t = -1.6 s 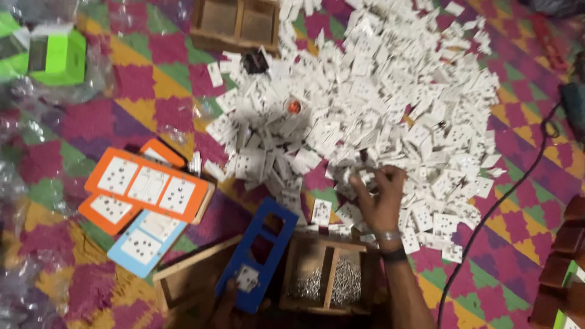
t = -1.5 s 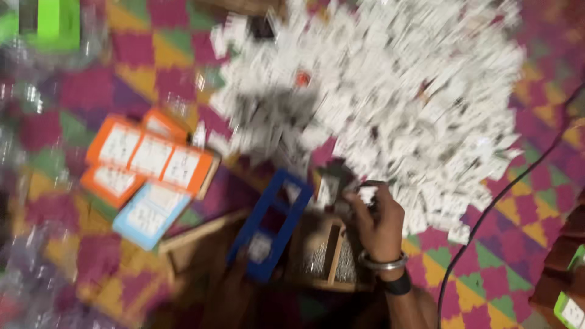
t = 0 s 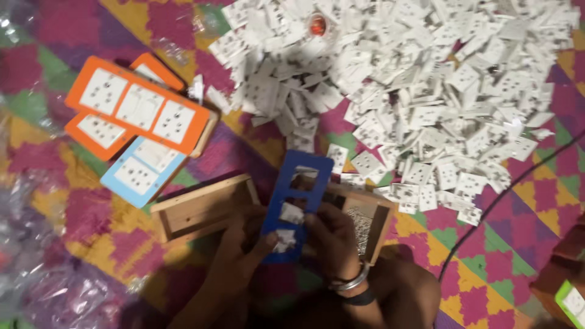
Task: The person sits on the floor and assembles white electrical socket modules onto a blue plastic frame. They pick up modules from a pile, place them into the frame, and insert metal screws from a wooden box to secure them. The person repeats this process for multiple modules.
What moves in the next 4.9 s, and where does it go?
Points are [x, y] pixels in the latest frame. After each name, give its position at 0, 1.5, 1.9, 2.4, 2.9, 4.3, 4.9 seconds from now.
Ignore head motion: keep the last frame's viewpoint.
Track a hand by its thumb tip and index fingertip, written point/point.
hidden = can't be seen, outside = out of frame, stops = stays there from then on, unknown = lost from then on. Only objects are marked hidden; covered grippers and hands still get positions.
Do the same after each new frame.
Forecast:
blue plastic frame: [294, 207] [266, 220] [261, 216] [269, 219] [277, 223] [281, 242] [278, 241]
white switch module: [292, 214] [263, 225] [260, 220] [262, 232] [269, 236] [270, 253] [267, 252]
white switch module: hidden hidden [360, 162] [311, 214] hidden [279, 241] [277, 239]
white socket module: [283, 241] [257, 250] [253, 246] [255, 257] [262, 261] [257, 278] [255, 276]
left hand: [273, 233]/[272, 208] [252, 233]/[257, 219] [248, 229]/[254, 223] [252, 240]/[261, 229] [258, 245]/[267, 237] [260, 258]/[263, 256] [255, 253]/[262, 251]
right hand: [309, 217]/[302, 206] [354, 85]/[368, 86] [359, 169]/[365, 144] [328, 210]/[331, 204] [289, 231]/[284, 222] [287, 228]/[283, 226] [296, 235]/[284, 228]

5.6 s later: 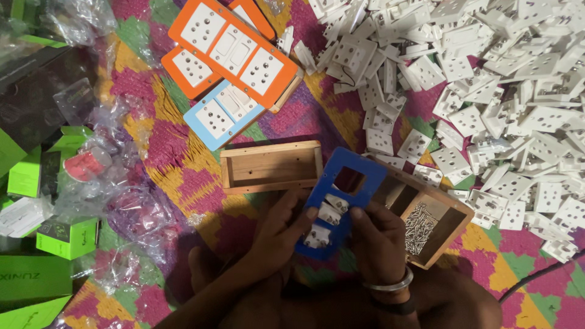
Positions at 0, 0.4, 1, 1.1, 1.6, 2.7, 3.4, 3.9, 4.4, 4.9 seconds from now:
blue plastic frame: [338, 203] [340, 205] [334, 206] [334, 206] [308, 200] [326, 202] [327, 201] [335, 212] [339, 215] [338, 217]
white switch module: [329, 217] [331, 219] [329, 219] [329, 217] [308, 211] [321, 212] [322, 213] [326, 223] stops
white switch module: [335, 203] [338, 206] [333, 204] [332, 202] [309, 197] [325, 199] [325, 199] [331, 210] [334, 212] [335, 214]
left hand: [313, 214]/[319, 207] [316, 212]/[328, 200] [316, 211]/[329, 198] [313, 209]/[327, 200] [295, 203]/[304, 192] [311, 204]/[321, 188] [309, 207]/[320, 192] [315, 213]/[330, 206] [316, 216]/[329, 208] [315, 218]/[330, 210]
right hand: [358, 212]/[350, 199] [361, 211]/[354, 197] [355, 207]/[346, 202] [373, 206]/[364, 196] [403, 225]/[398, 214] [443, 237]/[441, 230] [430, 243]/[430, 233] [355, 221]/[352, 213] [355, 225]/[352, 218] [356, 226]/[352, 221]

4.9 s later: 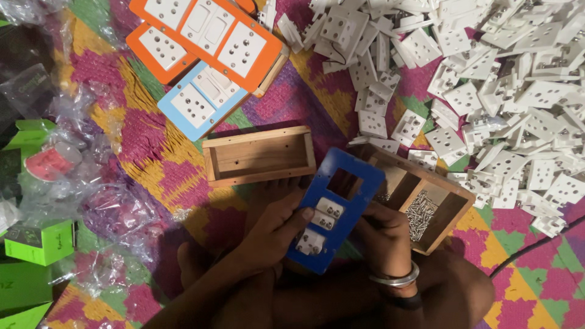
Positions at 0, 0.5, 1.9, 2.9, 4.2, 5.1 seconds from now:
blue plastic frame: [334, 210] [332, 206] [327, 205] [326, 197] [323, 199] [320, 195]
white switch module: [323, 220] [321, 217] [324, 213] [320, 209] stops
white switch module: [330, 207] [327, 205] [327, 198] [323, 193] [321, 196] [317, 191]
white socket module: [311, 243] [309, 239] [313, 239] [311, 233] stops
right hand: [351, 217]/[347, 212] [353, 217]/[348, 199] [389, 213]/[394, 205] [346, 219]/[344, 212] [336, 216]/[324, 210] [343, 212]/[334, 203]

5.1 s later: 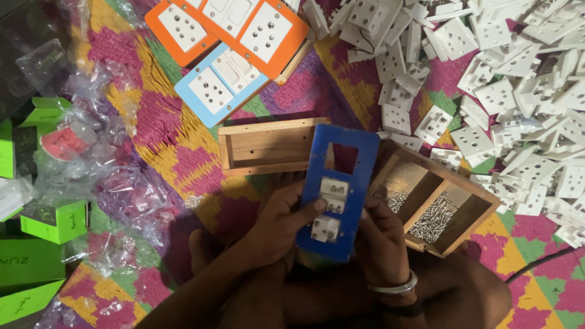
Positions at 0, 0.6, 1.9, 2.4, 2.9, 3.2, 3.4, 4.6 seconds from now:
small metal screw: hidden [368, 200] [369, 202] [364, 198] [360, 204] [357, 206] [350, 208] hidden
left hand: [323, 204]/[334, 197] [324, 202]/[330, 191] [319, 192]/[334, 184] [325, 195]/[333, 182] [322, 199]/[320, 184] [323, 195]/[329, 193] [319, 194]/[321, 184] [320, 194]/[332, 196]
right hand: [360, 211]/[351, 201] [369, 202]/[364, 195] [369, 207]/[372, 197] [366, 203]/[369, 195] [364, 204]/[369, 199] [362, 207]/[365, 202] [358, 208]/[362, 203] [359, 207]/[353, 198]

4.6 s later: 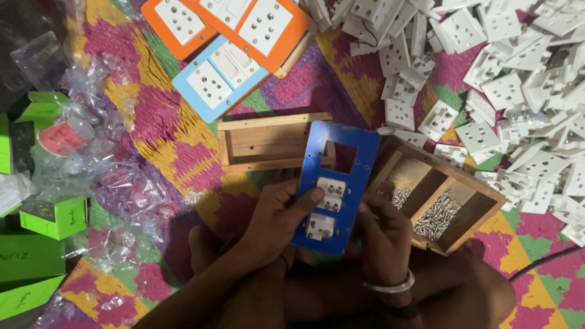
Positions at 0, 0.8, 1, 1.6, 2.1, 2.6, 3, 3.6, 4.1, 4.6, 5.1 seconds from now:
left hand: [320, 192]/[332, 194] [317, 191]/[329, 193] [318, 192]/[326, 190] [317, 194]/[332, 192] [319, 195]/[335, 191] [323, 196]/[333, 184] [327, 199]/[337, 184] [330, 206]/[339, 181] [321, 198]/[335, 190] stops
right hand: [360, 205]/[355, 195] [359, 211]/[342, 197] [349, 211]/[338, 193] [349, 213]/[342, 201] [415, 203]/[412, 191] [384, 200]/[387, 196] [364, 196]/[360, 193] [353, 195]/[361, 193] [377, 220]/[355, 198] [377, 208]/[380, 199] [367, 211]/[373, 206]

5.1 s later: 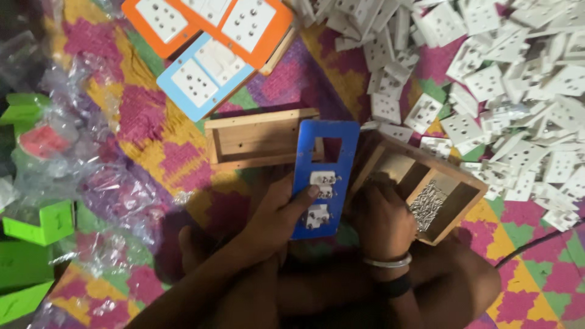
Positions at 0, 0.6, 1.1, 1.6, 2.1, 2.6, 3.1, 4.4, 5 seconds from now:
blue plastic frame: [324, 180] [322, 182] [321, 184] [323, 183] [327, 181] [319, 183] [313, 180] [320, 173] [358, 188]
white switch module: [324, 178] [322, 180] [320, 182] [320, 182] [324, 183] [318, 180] [312, 174] [318, 169] [361, 193]
left hand: [316, 193]/[326, 188] [314, 192]/[325, 184] [314, 192]/[325, 183] [314, 191]/[325, 178] [317, 193]/[326, 175] [311, 191]/[323, 185] [304, 185]/[321, 180] [312, 182]/[325, 179] [348, 238]/[354, 177]
right hand: [358, 204]/[363, 199] [365, 209]/[371, 201] [379, 202]/[379, 200] [343, 204]/[342, 199] [337, 201]/[340, 197] [333, 201]/[339, 194] [336, 225]/[334, 199] [340, 220]/[343, 192] [389, 198]/[380, 174]

